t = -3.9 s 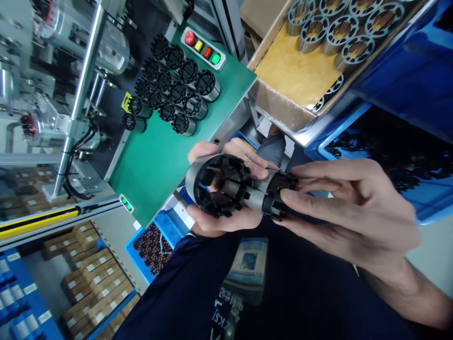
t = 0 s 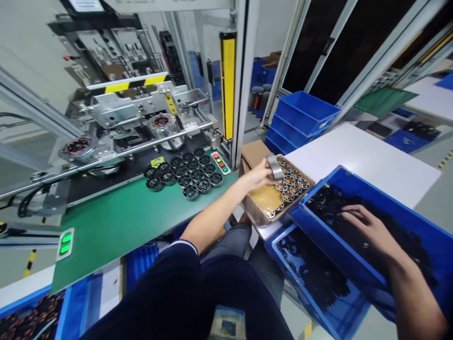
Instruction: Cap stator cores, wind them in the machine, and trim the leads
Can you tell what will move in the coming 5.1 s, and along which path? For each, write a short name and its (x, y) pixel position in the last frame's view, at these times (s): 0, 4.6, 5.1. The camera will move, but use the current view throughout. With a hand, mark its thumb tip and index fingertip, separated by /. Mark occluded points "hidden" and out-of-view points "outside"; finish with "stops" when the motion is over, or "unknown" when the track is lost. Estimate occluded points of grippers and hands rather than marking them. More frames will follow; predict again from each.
black plastic end cap: hidden (255, 238) (247, 224)

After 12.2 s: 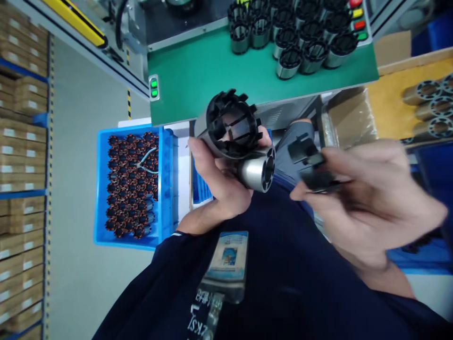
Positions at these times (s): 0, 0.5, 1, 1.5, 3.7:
steel stator core: (228, 126) (135, 183) (127, 161) (201, 67) (261, 51)
steel stator core: (256, 171) (200, 177) (191, 158) (223, 113) (240, 60)
black plastic end cap: (311, 164) (207, 171) (191, 149) (228, 91) hidden
blue-handled wire cutters: (144, 163) (144, 163) (144, 163) (144, 163) (109, 149)
left hand: (176, 131)/(251, 144) (97, 243)/(123, 155) (95, 181)/(132, 135) (199, 70)/(216, 62) (120, 145)/(115, 151)
right hand: (288, 195)/(328, 150) (211, 196)/(201, 171) (196, 185)/(179, 132) (232, 129)/(232, 74) (238, 134)/(225, 128)

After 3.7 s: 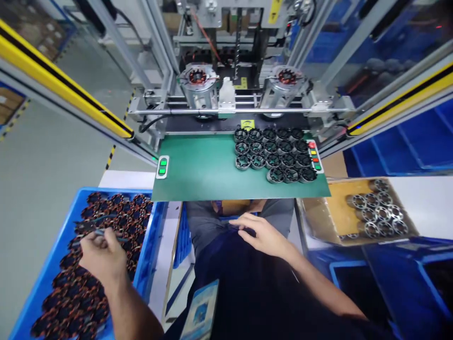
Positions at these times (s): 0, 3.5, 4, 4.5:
blue-handled wire cutters: (101, 236) (204, 64) (194, 59) (239, 190)
right hand: (239, 231)/(228, 223) (193, 68)/(202, 54) (198, 73)/(190, 60) (246, 205)/(234, 177)

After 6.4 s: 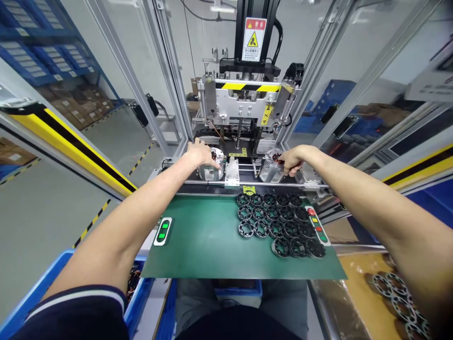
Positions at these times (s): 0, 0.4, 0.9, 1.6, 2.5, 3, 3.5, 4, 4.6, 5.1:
steel stator core: (261, 229) (261, 229) (261, 229) hidden (263, 228) (298, 310) (300, 317) (284, 305) (274, 295) (296, 146)
steel stator core: (246, 229) (246, 229) (246, 229) hidden (245, 226) (255, 320) outside (258, 339) (259, 329) (238, 304)
copper-wound stator: (212, 154) (211, 131) (185, 215) (178, 216) stops
copper-wound stator: (278, 158) (277, 158) (284, 135) (191, 217) (196, 217) stops
left hand: (221, 169)/(208, 155) (221, 150)/(204, 137) (194, 227)/(183, 217) (176, 225)/(178, 215) (250, 240)/(247, 234) outside outside outside outside (250, 306)/(241, 313)
right hand: (277, 173)/(280, 170) (277, 176)/(280, 174) (274, 141)/(290, 153) (191, 234)/(193, 221) (257, 238)/(259, 230) outside/(296, 263) outside/(289, 290) (279, 291)/(268, 286) (275, 300)/(256, 278) (285, 160)/(286, 142)

